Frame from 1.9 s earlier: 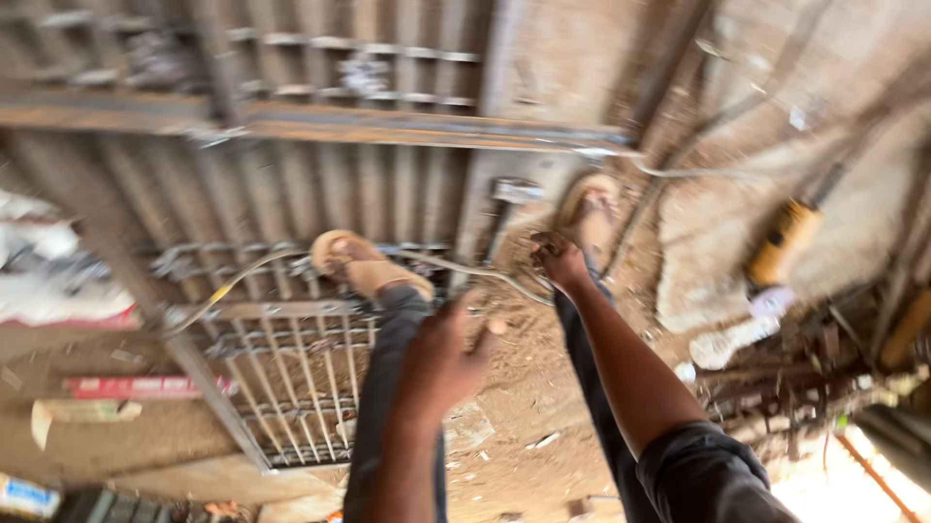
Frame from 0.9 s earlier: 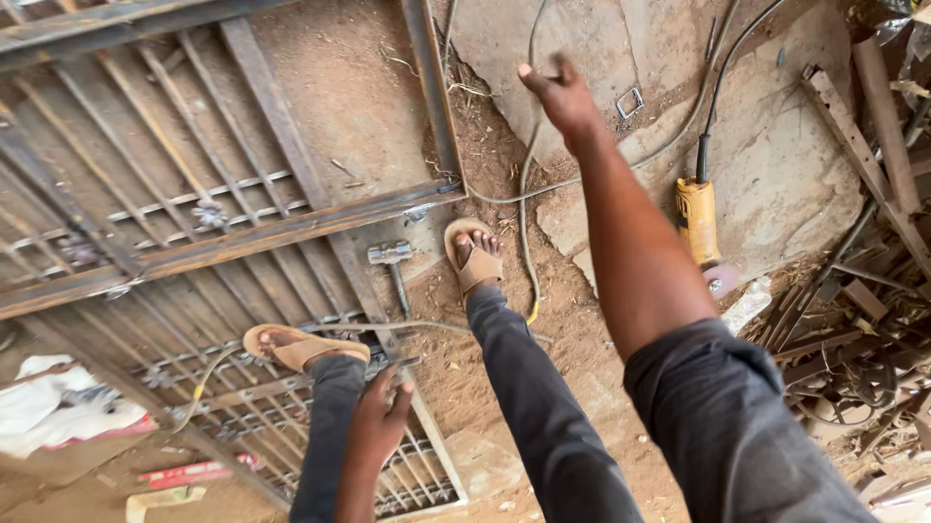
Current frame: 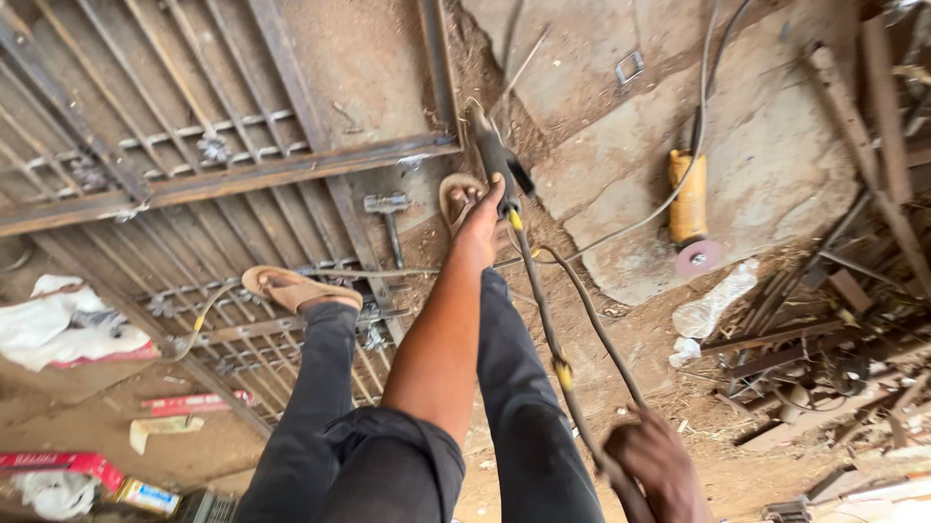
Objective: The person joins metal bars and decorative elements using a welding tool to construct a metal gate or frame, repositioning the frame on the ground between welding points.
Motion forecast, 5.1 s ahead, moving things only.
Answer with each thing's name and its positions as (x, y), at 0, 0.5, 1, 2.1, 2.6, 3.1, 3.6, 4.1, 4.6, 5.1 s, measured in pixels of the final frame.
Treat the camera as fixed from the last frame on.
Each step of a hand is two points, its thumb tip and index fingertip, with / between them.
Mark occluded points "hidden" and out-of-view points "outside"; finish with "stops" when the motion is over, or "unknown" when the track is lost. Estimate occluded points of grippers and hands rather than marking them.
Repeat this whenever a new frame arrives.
welding electrode holder with cable: (495, 163) (452, 166) (449, 258) (169, 219) (208, 221) (202, 226) (205, 216) (197, 233) (196, 204) (250, 223)
left hand: (497, 183)/(496, 197) (498, 233)/(450, 199) (461, 359)/(409, 308) (136, 305)/(154, 299) (184, 306)/(174, 299) (197, 308)/(176, 295) (210, 309)/(181, 293) (205, 308)/(187, 290) (211, 307)/(189, 293) (156, 336)/(168, 327)
right hand: (602, 460)/(604, 464) (664, 442)/(680, 414) (431, 307)/(445, 252) (183, 283)/(195, 234) (211, 274)/(224, 232) (207, 282)/(230, 234) (204, 271)/(221, 220) (203, 286)/(215, 240) (210, 258)/(223, 211) (256, 281)/(280, 228)

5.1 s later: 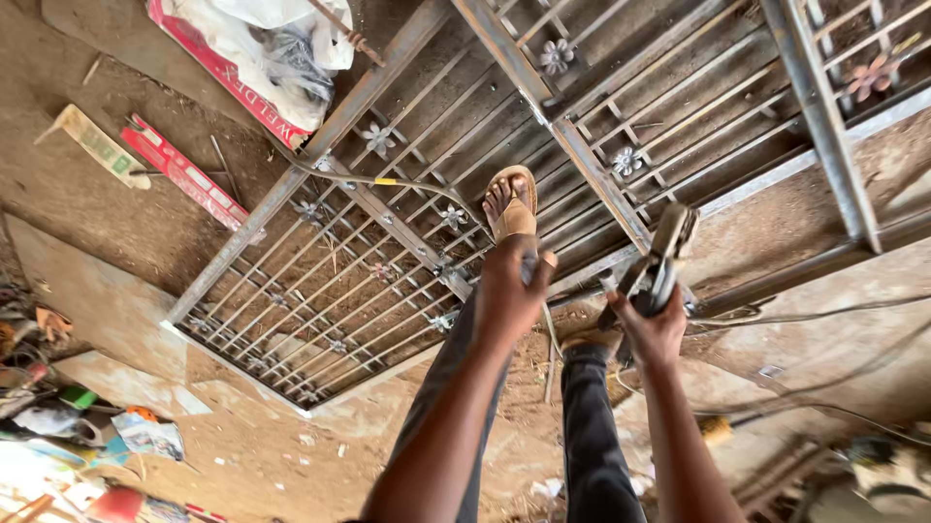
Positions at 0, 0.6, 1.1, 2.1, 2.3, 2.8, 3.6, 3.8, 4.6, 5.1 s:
welding electrode holder with cable: (658, 269) (723, 179) (454, 16) outside outside outside outside outside outside outside
rusty metal rod with coiled end: (342, 26) (342, 26) (342, 26) outside outside outside outside outside outside outside
left hand: (548, 268)/(541, 260) (372, 135)/(372, 135) (295, 8)/outside outside outside outside outside outside outside outside
right hand: (612, 298)/(652, 283) (641, 255)/(695, 194) (416, 88)/(445, 26) (349, 29)/outside (348, 26)/outside outside outside outside outside outside

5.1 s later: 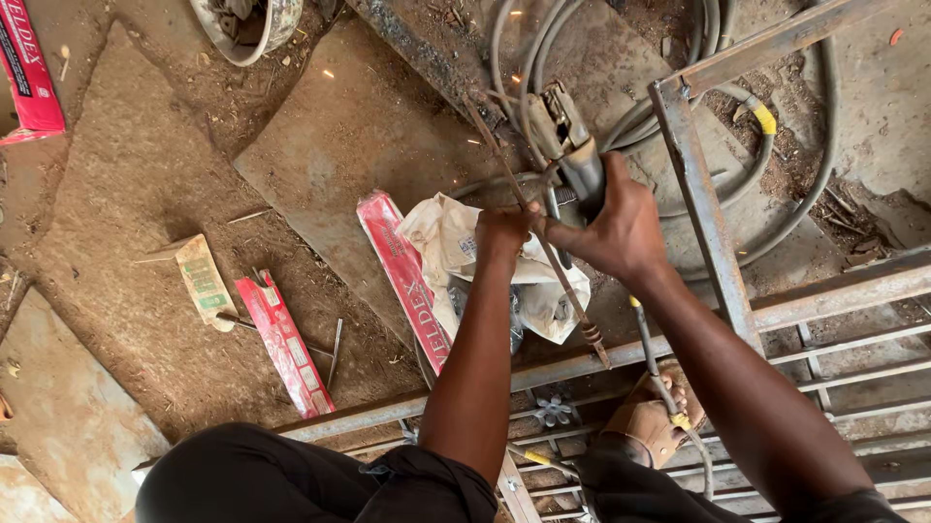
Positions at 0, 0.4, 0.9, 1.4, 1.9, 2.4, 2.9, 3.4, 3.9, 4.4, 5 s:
welding electrode holder with cable: (576, 160) (581, 175) (584, 172) (587, 169) (915, 363) outside outside (867, 351) (831, 292) (845, 275) (819, 286)
left hand: (538, 206)/(532, 216) (535, 206)/(532, 218) (533, 209)/(530, 214) (535, 203)/(530, 210) (529, 205)/(522, 221) (531, 219)/(529, 225) (499, 216)/(492, 229) (492, 266)/(468, 259) stops
right hand: (553, 221)/(594, 174) (556, 234)/(592, 191) (547, 225)/(586, 188) (555, 220)/(591, 179) (795, 399)/(852, 353) outside outside (845, 386)/(861, 332) (794, 334)/(844, 278) (806, 318)/(851, 259) (813, 303)/(798, 273)

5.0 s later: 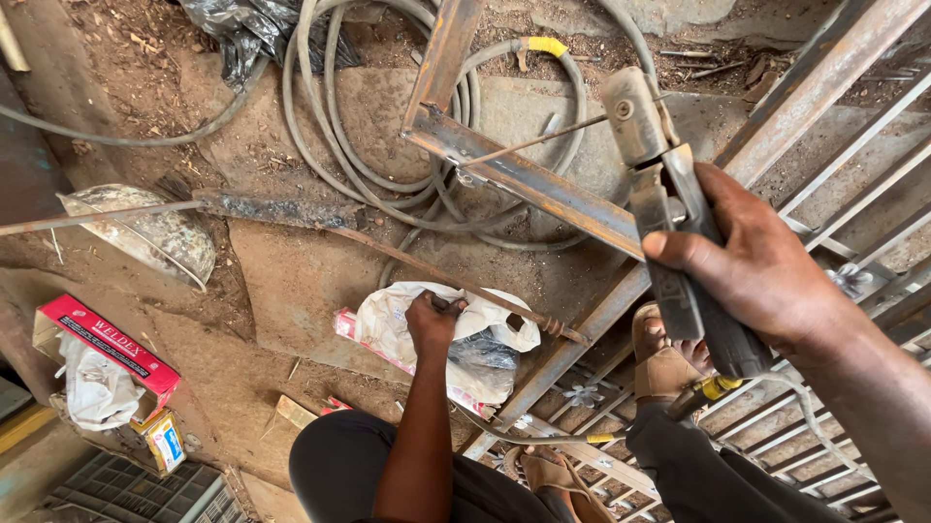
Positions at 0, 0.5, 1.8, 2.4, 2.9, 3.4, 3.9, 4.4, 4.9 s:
welding electrode holder with cable: (672, 203) (657, 206) (475, 244) (791, 391) (729, 409) (734, 401) (750, 399) (729, 395) (733, 394)
left hand: (465, 304)/(446, 310) (464, 302)/(446, 308) (474, 295)/(448, 301) (454, 259)/(446, 278) (448, 251)/(436, 262) (423, 253)/(437, 258) (409, 261)/(428, 258) (427, 273)/(432, 266) (462, 295)/(433, 277)
right hand: (650, 247)/(664, 185) (630, 276)/(670, 165) (501, 318)/(494, 219) (766, 458)/(793, 364) (714, 461)/(751, 375) (723, 455)/(745, 373) (717, 440)/(750, 386) (712, 451)/(746, 372) (719, 457)/(749, 381)

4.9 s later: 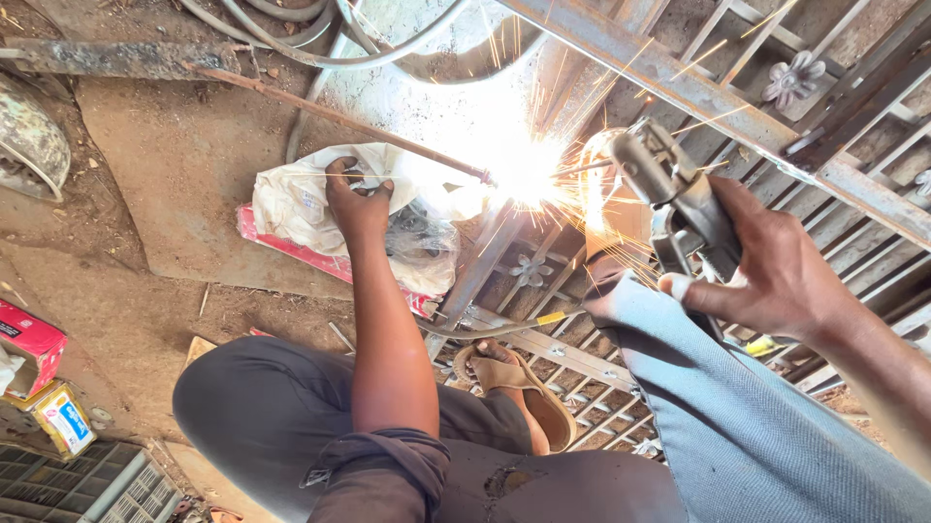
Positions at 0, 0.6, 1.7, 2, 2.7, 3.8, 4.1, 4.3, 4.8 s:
welding electrode holder with cable: (687, 215) (725, 194) outside outside outside outside outside outside outside
left hand: (391, 183)/(355, 161) (389, 182)/(352, 175) (392, 194)/(363, 200) stops
right hand: (675, 280)/(702, 205) (695, 268)/(727, 167) outside outside outside outside (585, 6)/outside outside (585, 21)/outside

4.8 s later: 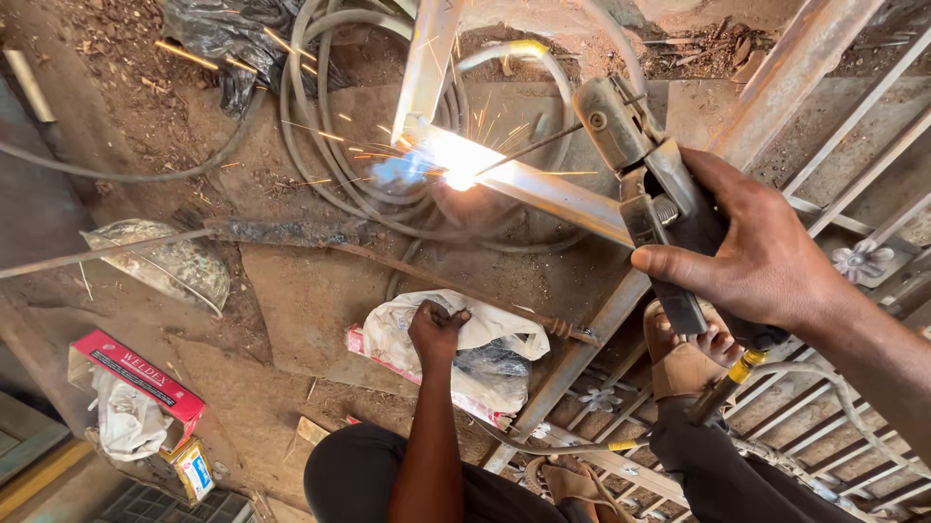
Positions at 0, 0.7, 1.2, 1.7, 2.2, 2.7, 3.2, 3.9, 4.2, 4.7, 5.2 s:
welding electrode holder with cable: (658, 196) (653, 196) (654, 204) (693, 228) (905, 364) outside outside outside outside (930, 423) outside
left hand: (469, 315)/(446, 320) (484, 292)/(478, 294) (645, 319)/(628, 264) (690, 363)/(665, 291) (834, 457)/(816, 356) outside outside outside (861, 398)/(788, 436) (819, 392)/(773, 426) (824, 376)/(804, 428)
right hand: (640, 268)/(687, 149) (635, 270)/(689, 152) (636, 273)/(662, 176) (658, 303)/(723, 180) (830, 429)/outside outside outside unknown

